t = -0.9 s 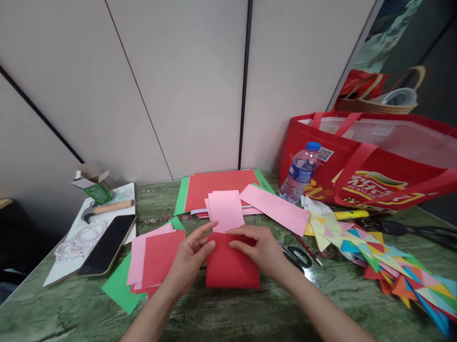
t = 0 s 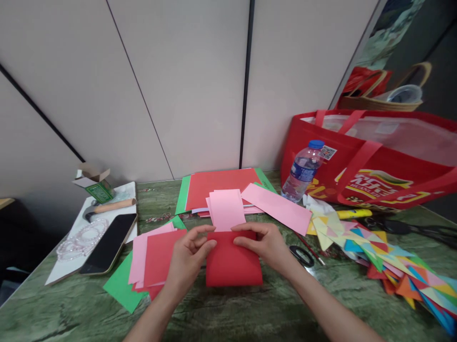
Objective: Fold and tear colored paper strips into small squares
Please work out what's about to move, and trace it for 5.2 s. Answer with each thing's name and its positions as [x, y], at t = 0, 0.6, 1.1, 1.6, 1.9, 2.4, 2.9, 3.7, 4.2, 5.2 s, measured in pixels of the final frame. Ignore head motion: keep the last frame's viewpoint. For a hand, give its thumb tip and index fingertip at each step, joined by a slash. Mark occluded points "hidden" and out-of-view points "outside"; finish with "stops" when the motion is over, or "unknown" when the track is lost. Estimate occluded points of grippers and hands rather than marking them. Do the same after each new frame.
red paper strip: [233, 260] [234, 261] [234, 260] [234, 261] [233, 262] [231, 269] [230, 237] [229, 240] [228, 242] [230, 233]
left hand: [218, 240]/[215, 231] [219, 242]/[216, 232] [219, 242]/[214, 232] [217, 242]/[214, 232] [218, 242]/[215, 233] [221, 247]/[219, 240] [226, 246]/[220, 230] [215, 236]/[218, 233] [211, 233]/[217, 232] [232, 247]/[240, 257]
right hand: [235, 239]/[232, 232] [235, 239]/[232, 231] [235, 239]/[234, 233] [234, 239]/[234, 233] [235, 238]/[234, 232] [232, 244]/[230, 248] [244, 222]/[241, 222] [244, 222]/[241, 224] [243, 224]/[240, 225] [246, 220]/[247, 220]

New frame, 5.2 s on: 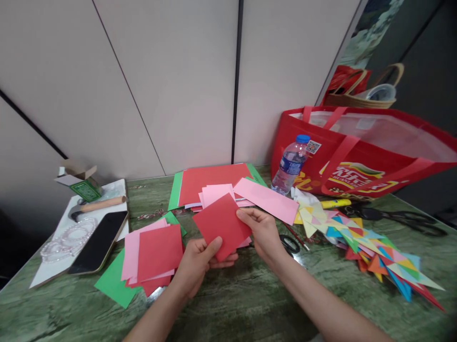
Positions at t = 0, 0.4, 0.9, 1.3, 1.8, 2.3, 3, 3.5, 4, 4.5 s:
red paper strip: [222, 225] [225, 222] [221, 224] [224, 221] [225, 243] [222, 250] [217, 251] [227, 242] [236, 225] [158, 243]
left hand: [224, 238]/[232, 248] [227, 242]/[232, 253] [213, 231]/[215, 248] [218, 234]/[227, 235] [217, 241]/[218, 252] [215, 245]/[224, 244] [207, 233]/[211, 232] [203, 232]/[207, 236] [193, 219]/[196, 217] [152, 217]/[156, 216]
right hand: [238, 212]/[238, 213] [241, 211]/[241, 210] [239, 212]/[239, 212] [241, 212]/[241, 211] [229, 226]/[223, 209] [223, 238]/[219, 243] [222, 232]/[219, 227] [229, 222]/[230, 230] [245, 206]/[241, 210] [230, 260]/[220, 223]

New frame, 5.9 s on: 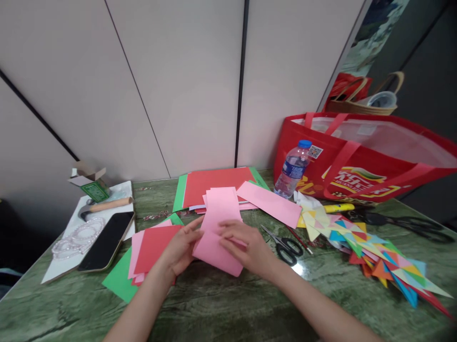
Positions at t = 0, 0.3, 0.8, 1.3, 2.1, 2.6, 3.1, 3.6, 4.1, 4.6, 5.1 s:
pink paper strip: [218, 245] [226, 244] [227, 257] [235, 259] [239, 262] [245, 275] [242, 263] [244, 267] [242, 263] [233, 255] [232, 257]
left hand: [209, 232]/[209, 215] [215, 233]/[218, 222] [217, 234]/[217, 225] [219, 239]/[220, 224] [218, 240]/[217, 227] [221, 245]/[220, 231] [222, 244]/[221, 233] [225, 248]/[225, 235] [223, 241]/[223, 233] [211, 235]/[214, 227] [214, 238]/[216, 231]
right hand: [223, 242]/[219, 244] [233, 227]/[229, 227] [228, 236]/[221, 229] [231, 236]/[226, 231] [232, 237]/[226, 228] [242, 244]/[237, 233] [240, 241]/[235, 233] [241, 242]/[237, 234] [239, 245]/[234, 237] [231, 234]/[230, 226] [234, 233]/[231, 229]

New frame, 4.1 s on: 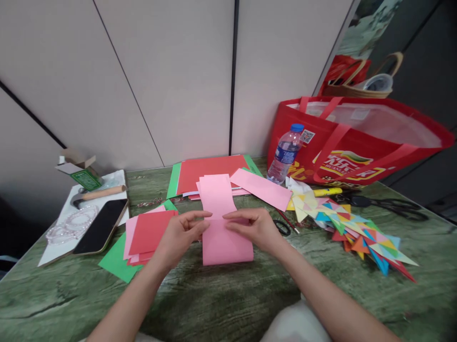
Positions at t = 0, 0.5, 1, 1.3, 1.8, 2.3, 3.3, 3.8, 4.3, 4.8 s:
pink paper strip: [227, 239] [218, 232] [217, 234] [216, 243] [214, 252] [213, 218] [214, 221] [213, 221] stops
left hand: [211, 222]/[213, 216] [200, 217]/[203, 209] [202, 219]/[205, 213] [203, 223]/[210, 219] [207, 231]/[216, 218] [212, 220]/[210, 206] [202, 211]/[204, 208] [201, 211]/[201, 215] [195, 208]/[195, 213] [190, 204]/[193, 211]
right hand: [227, 226]/[223, 219] [219, 215]/[219, 208] [222, 215]/[220, 212] [218, 223]/[213, 222] [215, 232]/[212, 234] [228, 205]/[227, 210] stops

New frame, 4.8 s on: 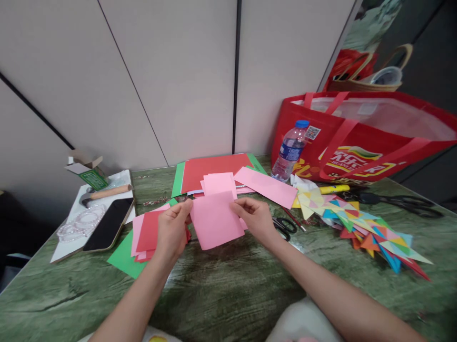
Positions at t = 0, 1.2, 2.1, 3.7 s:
pink paper strip: [216, 220] [222, 206] [226, 226] [242, 197]
left hand: [195, 201]/[198, 208] [217, 216]/[218, 217] [214, 222]/[207, 239] [149, 200]/[153, 197]
right hand: [233, 205]/[232, 210] [239, 198]/[238, 199] [231, 210]/[234, 184] [247, 193]/[254, 199]

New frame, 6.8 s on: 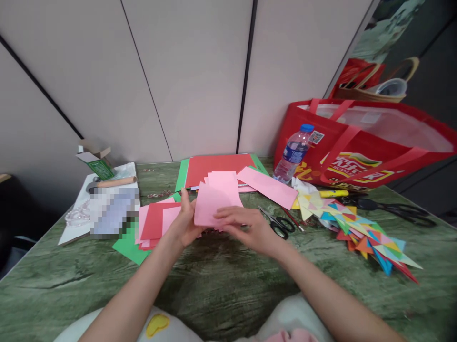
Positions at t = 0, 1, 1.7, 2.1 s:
pink paper strip: [216, 205] [229, 221] [231, 225] [232, 226]
left hand: [189, 187]/[217, 195] [219, 204]/[224, 201] stops
right hand: [225, 228]/[218, 228] [235, 209]/[234, 200] stops

